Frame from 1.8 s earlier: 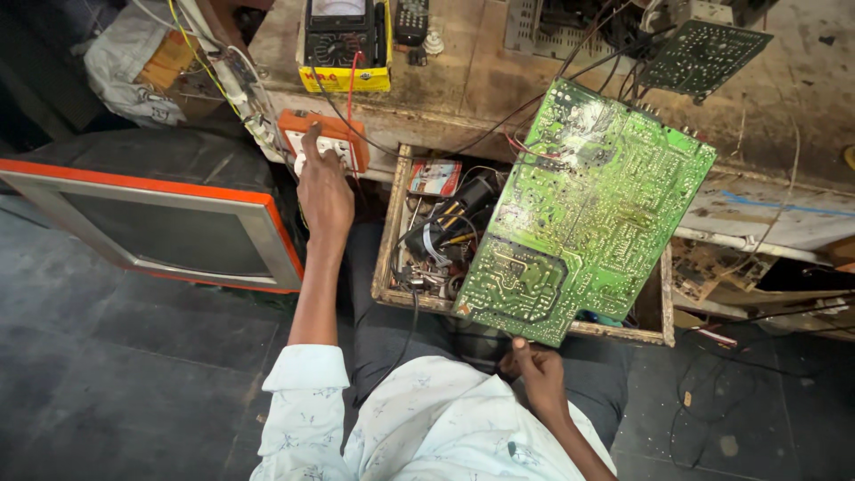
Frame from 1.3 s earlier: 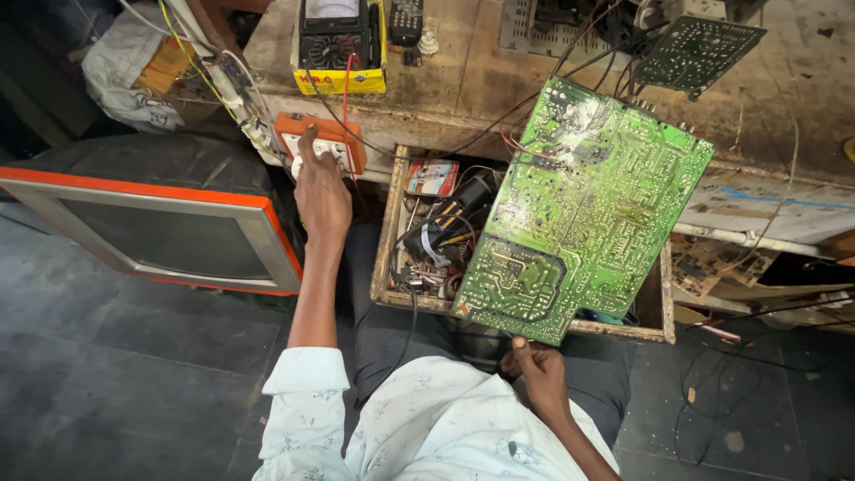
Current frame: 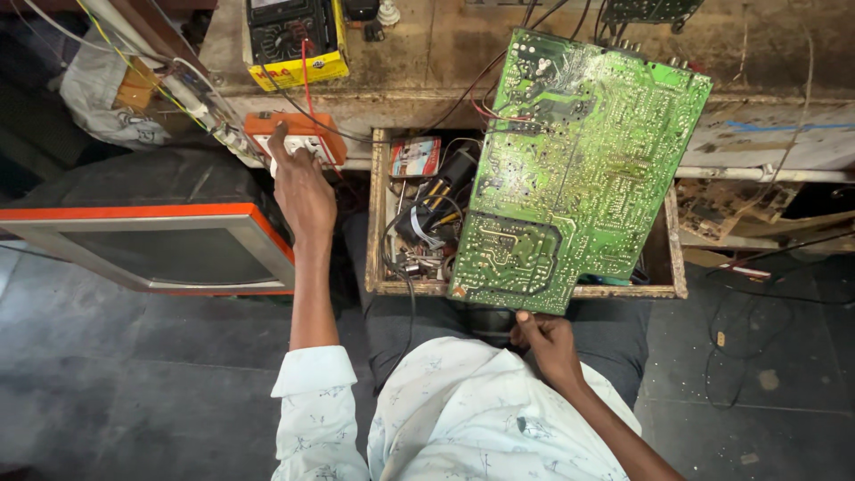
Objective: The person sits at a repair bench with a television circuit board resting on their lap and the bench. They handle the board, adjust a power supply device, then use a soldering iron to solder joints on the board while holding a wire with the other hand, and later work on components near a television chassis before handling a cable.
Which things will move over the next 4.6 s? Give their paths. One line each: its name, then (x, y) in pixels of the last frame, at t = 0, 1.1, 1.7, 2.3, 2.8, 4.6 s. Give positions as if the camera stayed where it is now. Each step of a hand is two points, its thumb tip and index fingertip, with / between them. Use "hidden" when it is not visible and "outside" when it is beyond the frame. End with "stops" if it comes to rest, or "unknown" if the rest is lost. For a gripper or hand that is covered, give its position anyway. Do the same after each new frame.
black power cord with bare ends: (412, 310) (416, 312) (413, 310) (413, 313) (453, 342) (453, 322)
left hand: (315, 160)/(310, 158) (306, 162)/(285, 134) (308, 169)/(303, 168) (483, 395)/(480, 373) (608, 386)/(600, 374) (581, 375)/(564, 374)
right hand: (522, 315)/(516, 338) (526, 313)/(519, 333) (523, 315)/(518, 335) (526, 347)/(528, 355) outside/(796, 275) (842, 191)/(829, 176)

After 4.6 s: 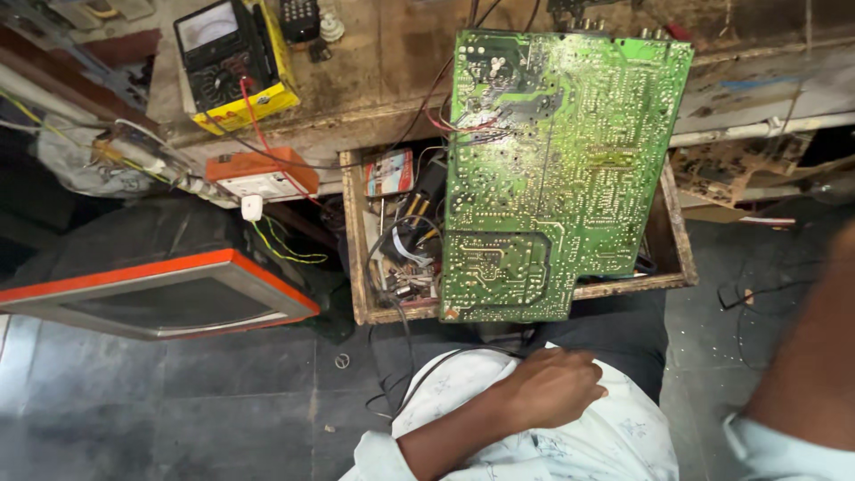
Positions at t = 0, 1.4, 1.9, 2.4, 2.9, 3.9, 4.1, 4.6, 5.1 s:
bunch of thin red and black wires: (442, 124) (440, 101) (439, 103) (438, 103) (438, 105) (443, 114) stops
left hand: (602, 396)/(585, 394) (483, 152)/(491, 127) (479, 155)/(490, 131) (479, 154)/(491, 129) (481, 138)/(479, 122) (478, 145)/(472, 135) (477, 143)/(469, 131) (479, 144)/(473, 131) (481, 151)/(477, 133)
right hand: outside (645, 217)/(650, 192) (657, 210)/(655, 185) (658, 213)/(658, 182) (659, 210)/(657, 184) (655, 210)/(654, 185) (658, 212)/(658, 183) (645, 207)/(647, 184) (638, 209)/(641, 176)

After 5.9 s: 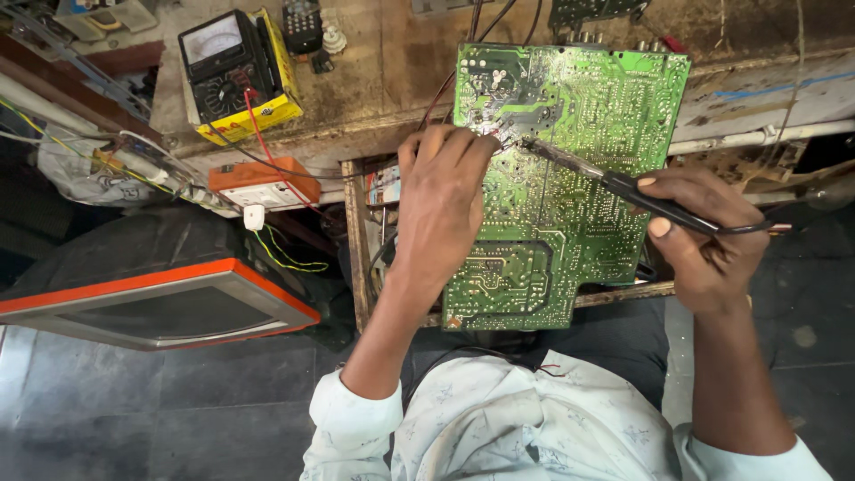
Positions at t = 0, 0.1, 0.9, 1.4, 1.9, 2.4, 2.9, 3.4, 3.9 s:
black-handled soldering iron: (619, 184) (619, 185) (611, 181) (616, 172) (618, 167) (615, 168) (626, 164) (600, 164) (595, 163)
bunch of thin red and black wires: (460, 130) (458, 130) (463, 139) (462, 144) (466, 145) (464, 142) (450, 145) (442, 148) (441, 149)
left hand: (474, 176)/(493, 140) (472, 175)/(492, 139) (469, 155)/(469, 146) (473, 156)/(471, 148) (487, 167)/(483, 156) (481, 157)/(476, 145) (451, 147)/(440, 139) (446, 152)/(434, 145) (447, 156)/(441, 150)
right hand: (652, 220)/(654, 183) (654, 219)/(655, 184) (647, 213)/(646, 184) (654, 207)/(647, 176) (660, 195)/(651, 161) (652, 198)/(649, 164) (665, 193)/(663, 159) (638, 193)/(633, 158) (624, 184)/(627, 159)

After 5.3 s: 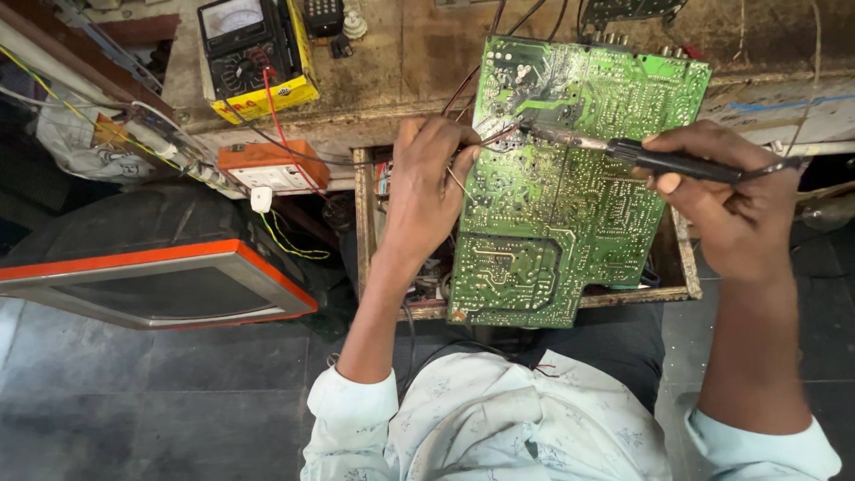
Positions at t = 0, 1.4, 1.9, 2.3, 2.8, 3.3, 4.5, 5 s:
black-handled soldering iron: (628, 150) (643, 137) (631, 147) (633, 122) (626, 124) (625, 130) (615, 150) (615, 153)
bunch of thin red and black wires: (470, 143) (458, 135) (423, 139) (419, 152) stops
left hand: (478, 151)/(471, 140) (461, 139)/(453, 129) (424, 145)/(417, 137) (427, 162)/(423, 154) stops
right hand: (659, 179)/(659, 153) (692, 166)/(679, 127) (672, 174)/(665, 142) (689, 137)/(675, 124) (679, 138)/(663, 129) (672, 143)/(657, 133) (654, 165)/(644, 151) (650, 169)/(648, 154)

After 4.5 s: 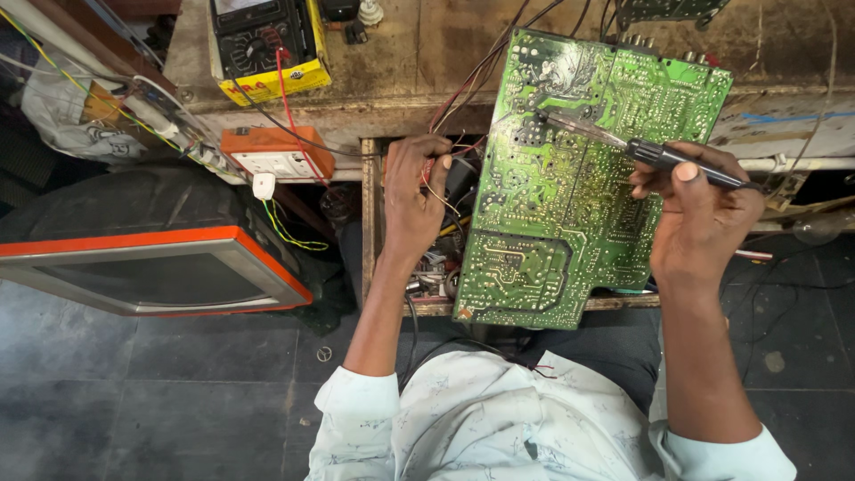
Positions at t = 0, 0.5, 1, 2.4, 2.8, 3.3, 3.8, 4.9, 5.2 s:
right hand: (685, 168)/(674, 153) (680, 171)/(677, 156) (670, 183)/(674, 165) (670, 191)/(684, 169) (681, 175)/(679, 158) (683, 171)/(677, 155) (689, 162)/(683, 146) (675, 163)/(668, 148) (675, 164)/(664, 148)

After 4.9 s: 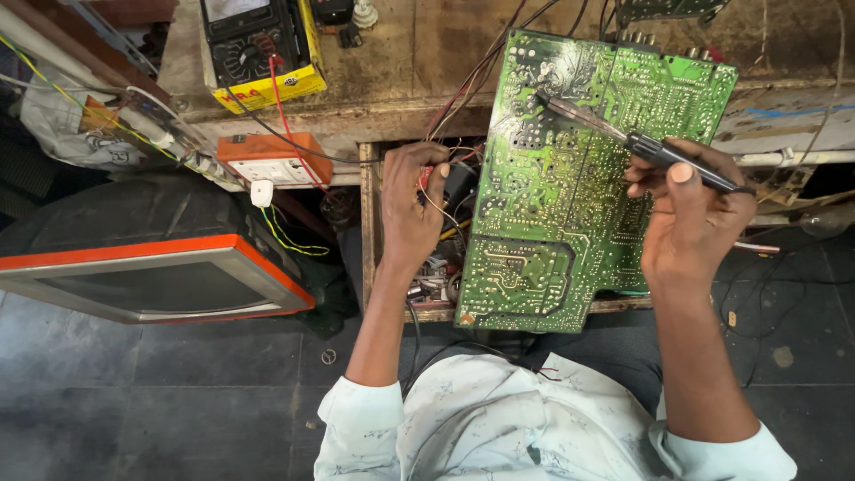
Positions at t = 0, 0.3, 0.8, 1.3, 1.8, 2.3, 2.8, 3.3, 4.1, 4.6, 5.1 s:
black-handled soldering iron: (643, 146) (641, 146) (639, 146) (638, 146) (637, 149) (702, 162) (734, 184) (733, 185) (732, 187) (773, 185) (811, 160)
bunch of thin red and black wires: (434, 152) (435, 152) (434, 152) (432, 154) (433, 156) (433, 159) (432, 151) (428, 150) (433, 151) (418, 168) (434, 163)
left hand: (444, 165)/(441, 159) (444, 166)/(441, 159) (443, 165)/(440, 158) (442, 166)/(439, 160) (443, 170)/(439, 163) (444, 170)/(440, 164) (430, 183)/(433, 142) (431, 186)/(425, 139) (422, 177)/(433, 150) (415, 171)/(419, 154) (432, 165)/(435, 147)
right hand: (683, 166)/(674, 150) (682, 167)/(671, 151) (677, 168)/(672, 151) (674, 168)/(671, 150) (675, 172)/(670, 152) (743, 197)/(736, 178) (775, 218)/(767, 199) (776, 220)/(766, 200) (781, 217)/(766, 200) (812, 226)/(812, 205) (835, 209)/(851, 179)

